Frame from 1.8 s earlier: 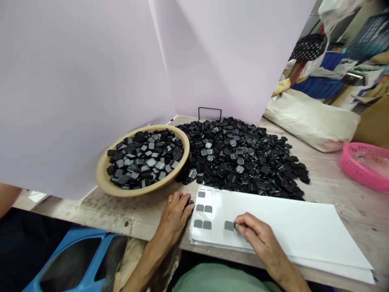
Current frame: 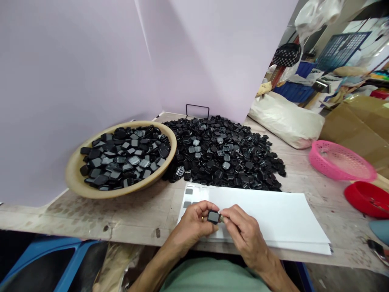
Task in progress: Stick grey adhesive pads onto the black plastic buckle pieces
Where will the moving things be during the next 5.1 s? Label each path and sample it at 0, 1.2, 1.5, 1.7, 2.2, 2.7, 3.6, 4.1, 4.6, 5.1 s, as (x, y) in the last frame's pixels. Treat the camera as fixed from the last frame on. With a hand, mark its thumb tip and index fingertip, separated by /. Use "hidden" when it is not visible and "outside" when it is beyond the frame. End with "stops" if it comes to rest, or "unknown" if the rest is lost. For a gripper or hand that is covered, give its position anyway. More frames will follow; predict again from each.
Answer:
grey adhesive pad: (196, 206) (196, 206) (195, 207) (203, 209) (218, 208) (223, 209) (222, 209) (219, 210) (220, 212) hidden
black plastic buckle piece: hidden hidden hidden hidden hidden (190, 179) (218, 211) (219, 210) (220, 213) (209, 212)
small metal blade: (221, 217) hidden hidden hidden (223, 209) (228, 210) (229, 211) (226, 212) (225, 214) (217, 215)
left hand: (219, 229)/(219, 212) (193, 196)/(196, 196) (195, 195)/(197, 196) (183, 188)/(186, 187) (184, 173)/(187, 169) (193, 182)/(196, 173) (225, 222)/(224, 208) (225, 222)/(225, 207) (221, 206)/(223, 208) (211, 216)/(217, 215)
right hand: (228, 220)/(217, 216) (206, 207)/(203, 208) (203, 206)/(200, 210) (211, 206)/(213, 213) (226, 208)/(224, 215) (230, 209)/(224, 199) (234, 212)/(226, 206) (231, 214)/(222, 212) (230, 213)/(221, 213) (220, 215)/(217, 222)

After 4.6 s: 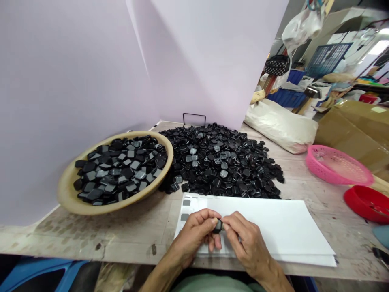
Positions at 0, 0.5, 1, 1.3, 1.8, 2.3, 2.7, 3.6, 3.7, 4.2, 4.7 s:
grey adhesive pad: (191, 236) (191, 236) (191, 236) (191, 236) (191, 236) (195, 236) (201, 230) hidden hidden hidden (212, 223)
black plastic buckle piece: (218, 225) (207, 225) hidden hidden hidden hidden hidden hidden hidden hidden hidden
small metal blade: (223, 226) (215, 228) (207, 230) (202, 234) (198, 236) (200, 233) (207, 228) hidden hidden hidden hidden
left hand: (219, 218)/(221, 219) (209, 230)/(215, 228) (146, 191)/(143, 171) (190, 245)/(193, 217) (191, 246)/(194, 217) (189, 245)/(191, 216) (175, 200)/(177, 191) (217, 221)/(215, 209) (217, 220)/(214, 209) (219, 225)/(216, 213) (217, 229)/(216, 213)
right hand: (228, 225)/(219, 225) (218, 227)/(216, 236) (215, 228)/(210, 232) (209, 235)/(207, 240) (203, 236)/(200, 241) (205, 230)/(203, 237) (212, 226)/(209, 234) (220, 225)/(215, 229) (219, 225)/(214, 228) (219, 227)/(219, 234) (222, 221)/(221, 232)

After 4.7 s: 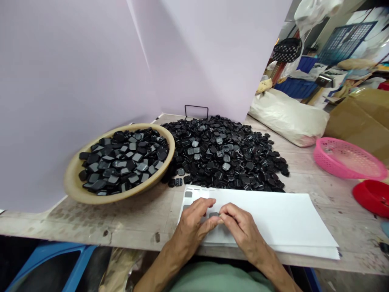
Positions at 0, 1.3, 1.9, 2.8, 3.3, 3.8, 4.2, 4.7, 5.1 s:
grey adhesive pad: (214, 215) (225, 207) (231, 207) (225, 215) (227, 217) hidden hidden hidden hidden
black plastic buckle piece: hidden hidden (214, 205) (225, 214) (226, 218) (176, 194) hidden hidden hidden
small metal blade: hidden (231, 210) (238, 211) (233, 218) (230, 219) (237, 211) (199, 208) (196, 210) (193, 211)
left hand: (219, 221)/(218, 205) (178, 185)/(182, 182) (223, 212)/(219, 197) (237, 225)/(230, 210) (229, 210)/(229, 214) (182, 191)/(182, 191) (189, 197)/(187, 198) (189, 199)/(188, 200) (186, 198)/(186, 200)
right hand: (224, 213)/(223, 223) (235, 210)/(231, 213) (243, 214)/(236, 212) (239, 221)/(230, 216) (237, 221)/(226, 219) (242, 213)/(235, 213) (206, 210)/(202, 211) (195, 211)/(192, 212) (197, 211)/(197, 216)

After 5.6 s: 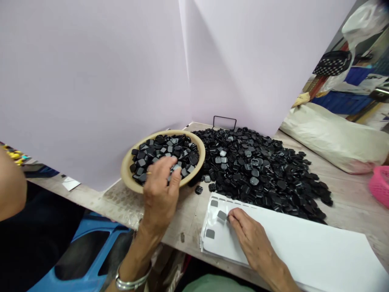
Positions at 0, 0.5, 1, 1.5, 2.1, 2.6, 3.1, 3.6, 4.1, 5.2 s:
grey adhesive pad: (222, 216) (231, 222) (233, 224) (245, 225) (241, 233) (240, 232) (242, 236) hidden hidden hidden
grey adhesive pad: (210, 234) (210, 234) (210, 234) (210, 234) (210, 234) (210, 234) (210, 234) (210, 234) (210, 234) (233, 225)
black plastic buckle piece: hidden hidden (199, 194) (223, 216) (239, 234) (239, 233) (241, 237) hidden hidden hidden
small metal blade: (228, 219) (237, 225) (240, 228) (252, 229) (249, 238) (248, 238) (247, 240) (255, 222) (225, 236) (239, 226)
left hand: (181, 170)/(179, 158) (201, 193)/(207, 192) (202, 196)/(203, 193) (231, 224)/(228, 209) (249, 248)/(244, 229) (251, 247)/(244, 229) (246, 230)/(245, 232) (190, 171)/(190, 162) (217, 248)/(220, 217) (209, 213)/(209, 195)
right hand: (233, 217)/(231, 225) (243, 226)/(237, 229) (246, 228)/(240, 231) (260, 234)/(251, 228) (259, 243)/(247, 236) (256, 244)/(245, 237) (256, 243)/(244, 240) (260, 227)/(254, 223) (232, 237)/(228, 240) (243, 226)/(241, 234)

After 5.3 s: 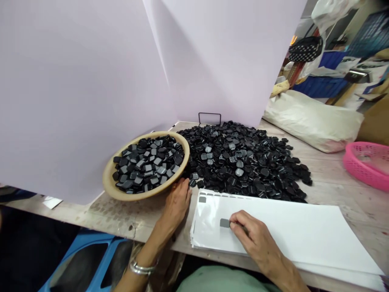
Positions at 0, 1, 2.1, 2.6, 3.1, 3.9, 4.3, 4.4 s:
black plastic buckle piece: hidden (186, 199) (225, 221) (227, 223) (214, 211) hidden hidden hidden
small metal blade: (230, 224) (236, 227) (233, 223) (232, 224) (221, 213) (208, 201) (217, 206) (219, 207)
left hand: (191, 191)/(192, 182) (189, 198)/(190, 193) (232, 234)/(230, 216) (228, 217)/(230, 217) (212, 213)/(221, 214) (208, 231)/(210, 206) stops
right hand: (235, 223)/(232, 230) (240, 225)/(237, 232) (240, 225)/(231, 222) (240, 226)/(230, 225) (226, 215)/(218, 215) (214, 201)/(212, 203) (208, 199)/(208, 203) (208, 198)/(207, 202)

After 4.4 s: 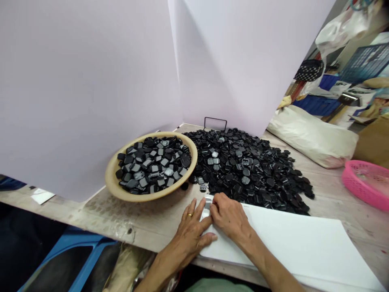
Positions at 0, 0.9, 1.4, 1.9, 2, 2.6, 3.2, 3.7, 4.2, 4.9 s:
grey adhesive pad: (208, 206) (248, 230) (246, 272) (254, 233) (251, 233) (247, 233) hidden hidden (238, 209) (252, 229)
black plastic buckle piece: hidden (205, 187) (246, 236) (250, 234) (251, 235) (249, 234) (238, 217) (228, 201) (241, 210) (255, 230)
small metal blade: (227, 215) (256, 233) (260, 235) (264, 236) (261, 238) (257, 238) (275, 235) (289, 233) (321, 235) (264, 231)
left hand: (213, 238)/(215, 213) (206, 192)/(206, 196) (255, 250)/(247, 228) (260, 247)/(250, 227) (261, 249)/(252, 229) (261, 249)/(252, 229) (257, 241)/(251, 240) (233, 200)/(227, 195) (251, 223)/(243, 203) (268, 244)/(259, 224)
right hand: (216, 204)/(215, 208) (260, 232)/(253, 230) (259, 271)/(241, 239) (270, 238)/(260, 232) (267, 239)/(257, 233) (265, 240)/(253, 236) (256, 246)/(247, 241) (296, 239)/(288, 233) (329, 242)/(319, 235) (273, 231)/(266, 234)

